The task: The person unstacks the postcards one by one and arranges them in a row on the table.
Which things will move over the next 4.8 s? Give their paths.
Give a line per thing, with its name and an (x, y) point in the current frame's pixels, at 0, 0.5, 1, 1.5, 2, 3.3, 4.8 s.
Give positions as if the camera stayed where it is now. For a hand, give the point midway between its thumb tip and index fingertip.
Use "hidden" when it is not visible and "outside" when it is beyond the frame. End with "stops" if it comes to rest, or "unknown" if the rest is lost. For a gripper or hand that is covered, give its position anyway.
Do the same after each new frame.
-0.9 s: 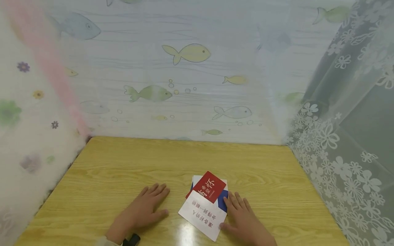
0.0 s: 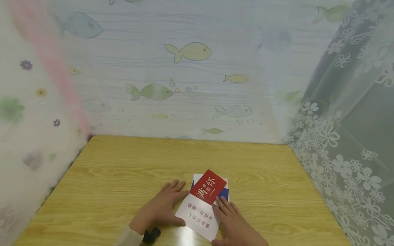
pale pink postcard with red text: (198, 217) (198, 217) (199, 217) (199, 218) (200, 209) (191, 183) (176, 156)
left hand: (187, 207) (184, 209) (184, 211) (182, 213) (182, 206) (173, 183) (161, 157)
right hand: (209, 222) (212, 221) (211, 221) (212, 220) (217, 213) (208, 185) (190, 157)

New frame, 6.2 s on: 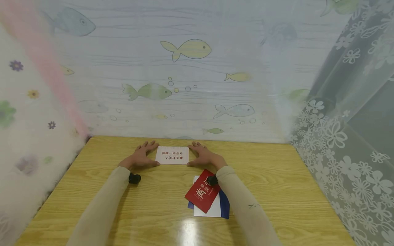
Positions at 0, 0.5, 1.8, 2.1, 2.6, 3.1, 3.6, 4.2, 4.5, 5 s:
red postcard: (204, 191) (204, 191) (206, 208) (205, 211) stops
white postcard with blue circles: (207, 197) (207, 197) (206, 208) (206, 210) (207, 215) stops
dark blue postcard: (209, 201) (209, 201) (209, 212) (209, 213) stops
right hand: (186, 154) (192, 154) (212, 207) (217, 207) (219, 207) (219, 210) stops

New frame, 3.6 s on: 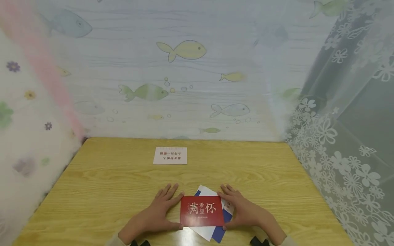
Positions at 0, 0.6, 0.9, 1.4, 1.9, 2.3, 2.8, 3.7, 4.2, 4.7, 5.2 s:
red postcard: (202, 210) (202, 211) (202, 210) (202, 210) (202, 209) (202, 208) (202, 205) (201, 200) (201, 197) (205, 184) (206, 170)
right hand: (217, 210) (217, 210) (218, 210) (218, 210) (218, 209) (218, 209) (218, 204) (218, 200) (217, 198) (220, 186) (220, 172)

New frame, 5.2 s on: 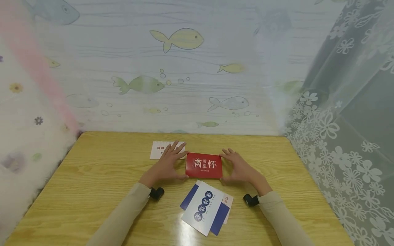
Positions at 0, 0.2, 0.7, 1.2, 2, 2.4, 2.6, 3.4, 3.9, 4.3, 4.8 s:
red postcard: (204, 165) (203, 162) (201, 155) (201, 150) stops
left hand: (187, 164) (187, 161) (186, 154) (186, 150) (184, 149) unknown
right hand: (218, 167) (217, 164) (214, 156) (214, 151) unknown

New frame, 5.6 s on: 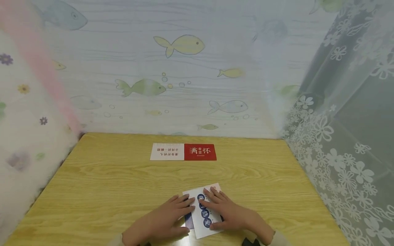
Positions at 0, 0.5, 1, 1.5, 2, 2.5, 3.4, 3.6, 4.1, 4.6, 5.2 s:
white postcard with blue circles: (205, 211) (204, 213) (201, 212) (198, 212) (197, 210) (197, 206) (195, 210) (196, 210) (196, 210) (197, 209) (196, 205)
dark blue postcard: (207, 208) (204, 211) (198, 213) (196, 213) stops
cream postcard with orange text: (207, 205) (201, 205) (195, 205) (192, 205) stops
left hand: (192, 219) (188, 224) (184, 208) (184, 203) (182, 204) (181, 202) (178, 202) (179, 203) (177, 207) (178, 207) (176, 204)
right hand: (202, 213) (209, 213) (210, 211) (208, 214) (212, 213) (210, 214) (209, 213) (211, 213) (213, 212) (213, 213) (212, 209)

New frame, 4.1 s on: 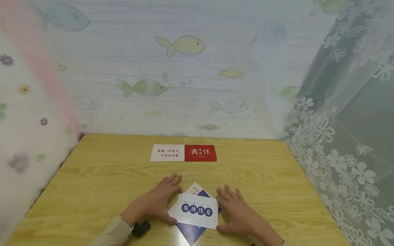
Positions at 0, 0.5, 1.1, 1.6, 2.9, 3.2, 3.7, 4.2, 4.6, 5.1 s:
white postcard with blue circles: (196, 211) (197, 210) (196, 207) (198, 202) (223, 174) (228, 165) (231, 156) (231, 153) stops
left hand: (178, 208) (179, 208) (176, 205) (178, 200) (206, 173) (213, 165) (217, 156) (217, 153) stops
right hand: (214, 213) (213, 214) (213, 210) (215, 205) (237, 176) (241, 167) (244, 157) (243, 153) stops

